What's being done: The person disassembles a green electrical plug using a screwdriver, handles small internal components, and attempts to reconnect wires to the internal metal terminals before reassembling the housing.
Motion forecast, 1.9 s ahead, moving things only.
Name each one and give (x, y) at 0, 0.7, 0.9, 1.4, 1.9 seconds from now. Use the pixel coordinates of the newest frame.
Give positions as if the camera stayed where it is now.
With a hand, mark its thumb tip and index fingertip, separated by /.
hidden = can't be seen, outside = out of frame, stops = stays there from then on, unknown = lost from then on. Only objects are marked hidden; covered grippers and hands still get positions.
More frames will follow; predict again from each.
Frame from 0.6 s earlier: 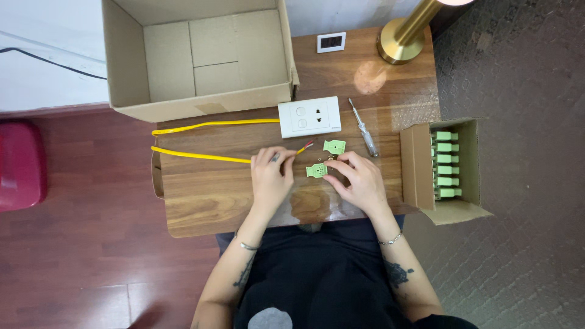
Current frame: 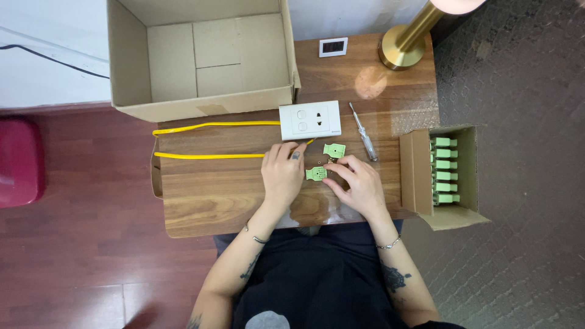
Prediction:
small metal plug terminal: (331, 161) (331, 161) (331, 163) (331, 169) (328, 173)
left hand: (299, 152)/(304, 147) (316, 178)/(314, 165) stops
right hand: (325, 179)/(326, 167) (330, 174)/(329, 164) (339, 166)/(338, 163) (337, 169)/(335, 169) (331, 176)/(330, 174)

